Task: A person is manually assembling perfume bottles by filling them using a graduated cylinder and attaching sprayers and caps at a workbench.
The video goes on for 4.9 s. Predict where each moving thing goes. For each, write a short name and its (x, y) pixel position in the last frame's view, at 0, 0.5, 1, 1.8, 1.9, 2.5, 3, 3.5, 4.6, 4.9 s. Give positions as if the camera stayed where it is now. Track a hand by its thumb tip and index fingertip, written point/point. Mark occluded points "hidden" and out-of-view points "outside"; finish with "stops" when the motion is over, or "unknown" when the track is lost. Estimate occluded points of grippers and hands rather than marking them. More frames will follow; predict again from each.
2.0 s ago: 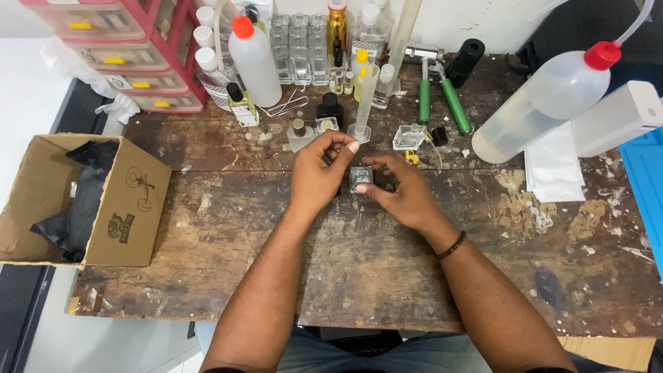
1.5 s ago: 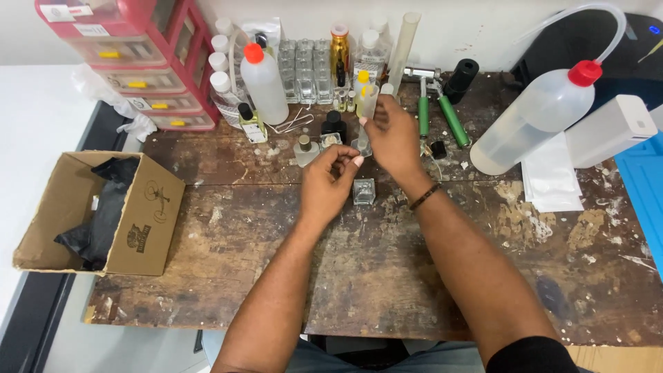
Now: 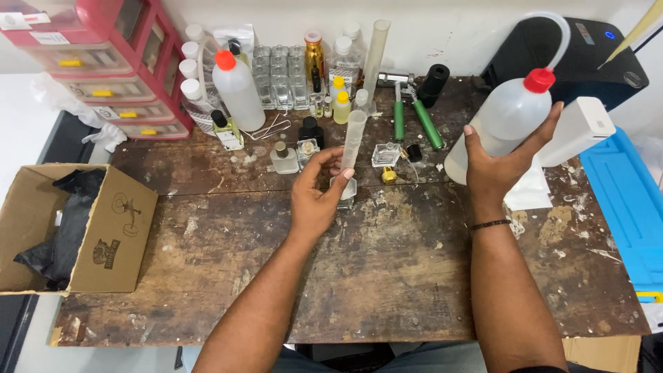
small clear graduated cylinder: (352, 150) (345, 134) stops
large wash bottle with red cap: (498, 127) (458, 148) (440, 155) stops
left hand: (349, 174)/(341, 150) (337, 168)/(331, 142) stops
right hand: (468, 124)/(559, 108) (423, 150)/(513, 113) (406, 162)/(486, 117) (404, 163)/(482, 117) (405, 162)/(481, 118) (407, 161)/(482, 119) stops

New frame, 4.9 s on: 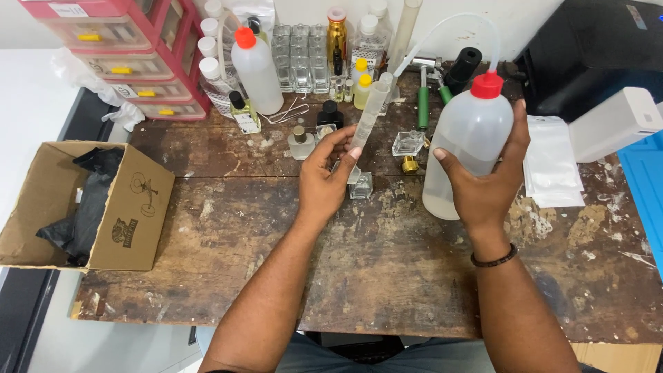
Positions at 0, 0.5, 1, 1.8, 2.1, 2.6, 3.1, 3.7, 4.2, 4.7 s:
small clear graduated cylinder: (367, 121) (368, 121) (368, 122) (367, 122) (366, 122) (356, 127) (359, 127) (366, 136) (399, 151) (466, 130)
large wash bottle with red cap: (468, 146) (469, 146) (470, 146) (468, 146) (468, 147) (537, 117) (534, 105) stops
left hand: (356, 153)/(351, 128) (357, 154)/(352, 128) (356, 154)/(351, 128) (357, 153)/(352, 128) (356, 154)/(351, 129) (351, 151)/(345, 126) (353, 154)/(348, 127) (358, 153)/(354, 132) (386, 174)/(386, 151) (363, 206)/(369, 163)
right hand: (437, 148)/(524, 106) (437, 149)/(525, 108) (437, 150)/(524, 108) (436, 149)/(522, 107) (440, 148)/(524, 107) (521, 104)/(617, 93) (512, 96)/(607, 83) (394, 163)/(403, 135) (388, 162)/(399, 146) (460, 136)/(472, 123)

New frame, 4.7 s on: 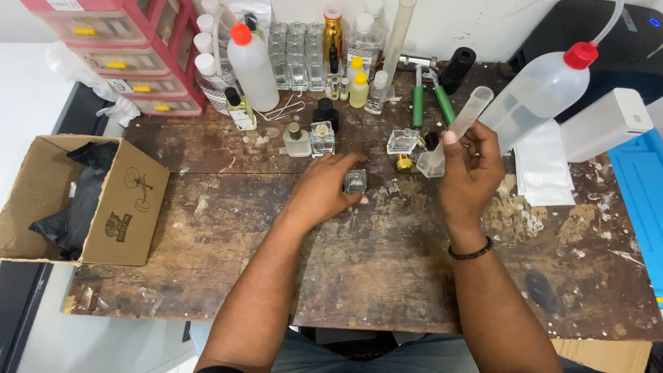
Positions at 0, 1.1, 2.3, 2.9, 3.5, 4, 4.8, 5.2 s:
small clear graduated cylinder: (457, 128) (413, 142) (426, 140) (428, 141) stops
square clear glass perfume bottle: (355, 182) (362, 156) stops
left hand: (356, 203)/(363, 161) (370, 175)/(355, 140) (374, 174)/(362, 140) stops
right hand: (451, 134)/(463, 121) (414, 148)/(412, 129) (419, 144)/(413, 131) stops

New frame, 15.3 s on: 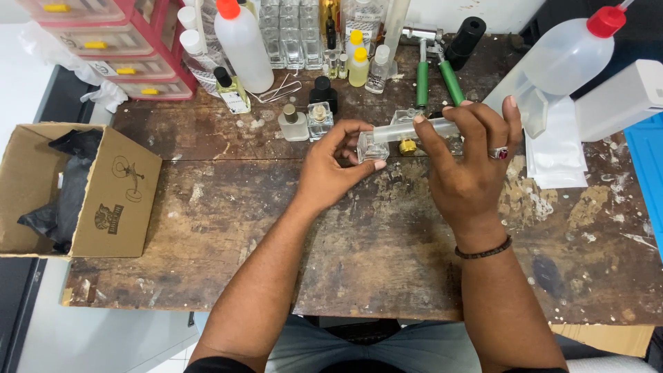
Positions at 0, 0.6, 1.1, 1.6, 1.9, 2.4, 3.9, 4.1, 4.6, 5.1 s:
small clear graduated cylinder: (448, 125) (434, 124) (391, 112) (371, 88) stops
square clear glass perfume bottle: (372, 146) (370, 144) (355, 133) (359, 136) (354, 131) (369, 141) (331, 120) (334, 121) (363, 137) (368, 143)
black sprayer with dip tube: hidden hidden hidden hidden hidden hidden (337, 179) (351, 174) (437, 130) (415, 142)
left hand: (378, 165)/(366, 131) (374, 165)/(363, 132) (364, 150)/(346, 119) (369, 154)/(351, 123) (362, 151)/(344, 120) (374, 160)/(359, 129) (343, 134)/(317, 100) (344, 136)/(321, 104) (366, 158)/(352, 127) (376, 163)/(364, 130)
right hand: (432, 126)/(418, 118) (429, 129)/(430, 112) (386, 122)/(403, 106) (372, 105)/(381, 90) (463, 78)/(454, 75) (459, 124)/(464, 114) (331, 206)/(330, 187) (350, 192)/(348, 184) (435, 133)/(445, 127) (408, 146)/(411, 144)

